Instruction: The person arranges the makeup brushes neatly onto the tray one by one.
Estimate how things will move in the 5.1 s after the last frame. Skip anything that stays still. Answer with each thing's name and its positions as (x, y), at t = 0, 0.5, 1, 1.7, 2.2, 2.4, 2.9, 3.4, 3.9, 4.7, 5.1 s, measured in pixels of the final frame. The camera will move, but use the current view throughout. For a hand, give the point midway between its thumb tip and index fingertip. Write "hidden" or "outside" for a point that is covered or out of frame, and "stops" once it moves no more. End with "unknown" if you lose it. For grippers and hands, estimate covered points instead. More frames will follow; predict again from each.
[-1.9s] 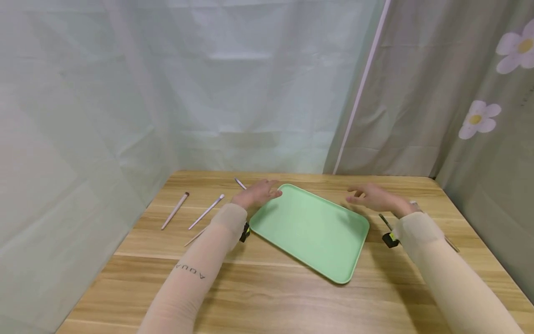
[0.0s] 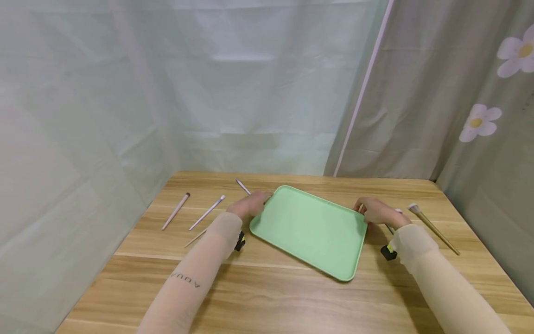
left hand: (258, 202) (256, 203) (254, 204) (253, 205) (250, 210) (249, 212) (249, 213) (248, 215) (248, 217) (248, 215) (243, 210)
right hand: (354, 218) (351, 210) (352, 213) (350, 218) (345, 211) stops

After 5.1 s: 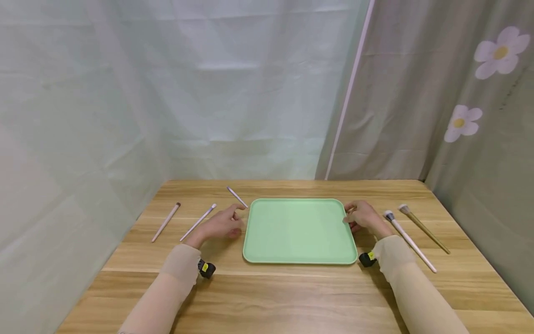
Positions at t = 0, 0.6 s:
left hand: (234, 217) (225, 211)

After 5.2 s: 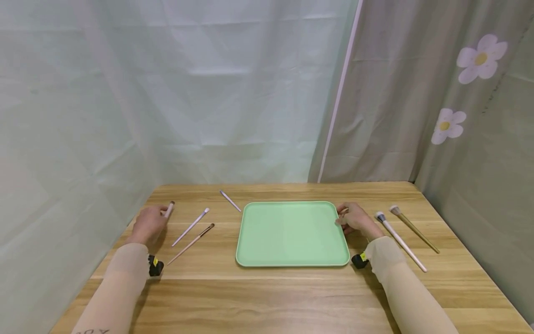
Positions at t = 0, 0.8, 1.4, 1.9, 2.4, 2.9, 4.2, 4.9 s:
pink makeup brush with dark bristles: (164, 222) (183, 215) (197, 215) (212, 215) (223, 216) (230, 217) (249, 228) (250, 229)
left hand: (157, 213) (175, 208) (190, 209) (205, 208) (217, 210) (223, 213) (242, 225) (243, 229)

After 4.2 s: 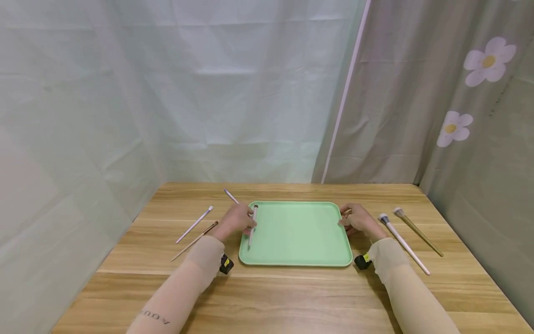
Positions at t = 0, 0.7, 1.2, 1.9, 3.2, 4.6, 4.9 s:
left hand: (245, 223) (247, 227) (247, 226) (244, 217) (211, 196) (193, 213) (193, 217)

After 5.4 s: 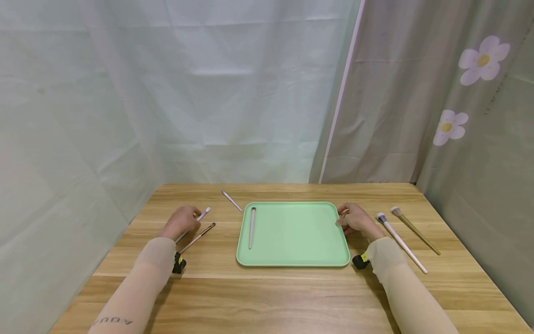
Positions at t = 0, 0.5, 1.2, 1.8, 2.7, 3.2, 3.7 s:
slim white makeup brush with white bristles: (192, 225) (192, 225) (193, 225) (192, 224) (208, 217) (221, 217) (235, 219)
left hand: (189, 220) (188, 220) (188, 220) (187, 217) (203, 208) (217, 209) (228, 211)

